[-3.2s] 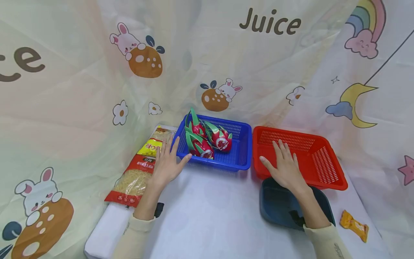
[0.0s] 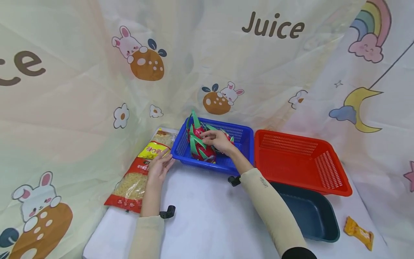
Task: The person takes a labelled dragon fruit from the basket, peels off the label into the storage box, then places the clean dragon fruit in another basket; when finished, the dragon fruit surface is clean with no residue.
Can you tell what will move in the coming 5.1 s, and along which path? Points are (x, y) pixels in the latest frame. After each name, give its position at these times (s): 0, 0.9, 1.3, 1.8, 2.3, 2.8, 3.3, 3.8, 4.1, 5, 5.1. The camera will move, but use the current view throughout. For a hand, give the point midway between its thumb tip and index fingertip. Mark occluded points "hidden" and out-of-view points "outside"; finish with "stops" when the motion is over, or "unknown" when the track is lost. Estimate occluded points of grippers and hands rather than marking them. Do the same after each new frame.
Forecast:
red dragon fruit with green leaves: (202, 150) (217, 142) (221, 144) (226, 152) (229, 172) (230, 187) (232, 198) stops
round red and white sticker label: (210, 159) (214, 151) (219, 152) (225, 159) (228, 180) (230, 195) (233, 206) (234, 205) (228, 204) (235, 205) (235, 205)
left hand: (170, 152) (170, 152) (170, 152) (171, 151) (171, 151) (171, 152) (171, 153) (200, 168) (222, 175) (231, 176) (231, 176)
right hand: (204, 138) (225, 125) (233, 124) (240, 132) (243, 149) (243, 165) (243, 177) (246, 179) (249, 183) (243, 200) (243, 201)

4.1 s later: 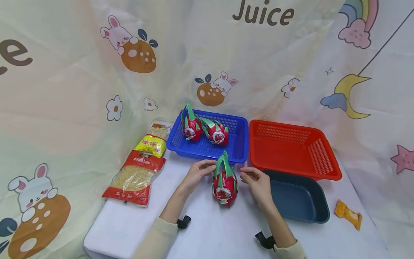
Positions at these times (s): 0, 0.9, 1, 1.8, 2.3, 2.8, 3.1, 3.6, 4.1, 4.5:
red dragon fruit with green leaves: (224, 186) (227, 185) (227, 184) (226, 187) (226, 191) (224, 194) stops
round red and white sticker label: (223, 193) (229, 193) (229, 193) (229, 195) (229, 198) (228, 200) (232, 198) (243, 188) (264, 179) (278, 177)
left hand: (217, 166) (226, 166) (226, 166) (225, 167) (226, 168) (225, 169) (224, 171) stops
right hand: (243, 172) (237, 188) (237, 189) (237, 192) (238, 195) (237, 196) (240, 194) (252, 183) (274, 175) (287, 173)

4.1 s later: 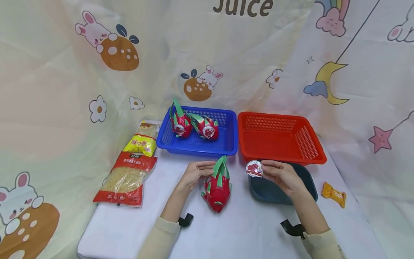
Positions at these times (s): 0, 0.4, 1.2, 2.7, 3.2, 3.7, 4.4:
round red and white sticker label: (254, 169) (267, 166) (263, 174) (259, 176) stops
right hand: (264, 165) (276, 162) (269, 170) (270, 168) (248, 169) (231, 170) (227, 175)

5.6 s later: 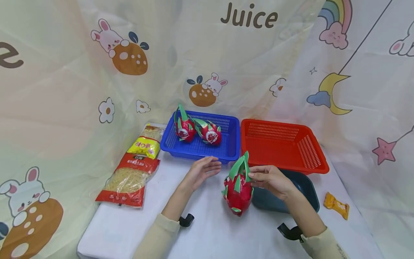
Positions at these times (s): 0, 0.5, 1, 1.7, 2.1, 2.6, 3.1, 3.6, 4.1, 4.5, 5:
red dragon fruit with green leaves: (238, 191) (255, 167) (263, 147) (262, 135) (258, 131) (255, 134) (253, 135) (250, 129) stops
left hand: (216, 160) (232, 164) (243, 162) (249, 159) (248, 160) (246, 161) (244, 161) (238, 163) (218, 163) (211, 160) (205, 157)
right hand: (249, 174) (269, 150) (277, 130) (272, 119) (268, 117) (262, 121) (262, 121) (253, 113) (225, 115) (216, 119) (212, 121)

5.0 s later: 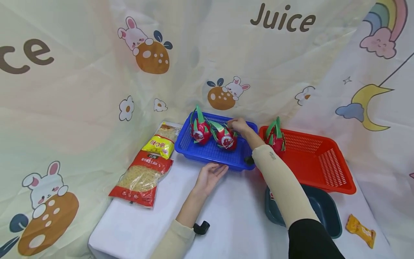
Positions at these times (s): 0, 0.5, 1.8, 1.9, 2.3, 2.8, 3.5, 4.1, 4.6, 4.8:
red dragon fruit with green leaves: (225, 137) (224, 141) (227, 146) (227, 146) (224, 144) (228, 141) (238, 152) (239, 174) (234, 191) (232, 192)
round red and white sticker label: (226, 142) (222, 147) (225, 150) (223, 151) (220, 147) (224, 143) (235, 158) (237, 183) (231, 201) (230, 203)
right hand: (229, 124) (226, 128) (231, 135) (231, 135) (230, 135) (235, 130) (249, 137) (250, 159) (243, 177) (242, 179)

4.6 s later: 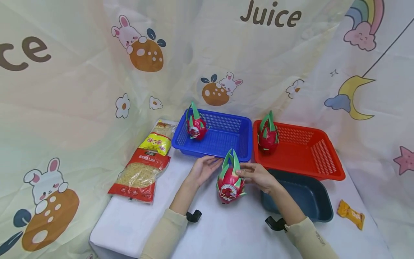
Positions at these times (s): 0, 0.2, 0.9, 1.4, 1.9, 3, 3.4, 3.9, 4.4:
round red and white sticker label: (228, 192) (227, 194) (223, 194) (222, 195) (227, 198) (232, 198) stops
left hand: (217, 157) (218, 160) (216, 164) (217, 172) (223, 176) (226, 175) (227, 175) stops
right hand: (239, 169) (237, 171) (236, 172) (236, 170) (242, 173) (241, 193) (240, 194) (242, 196) (242, 196)

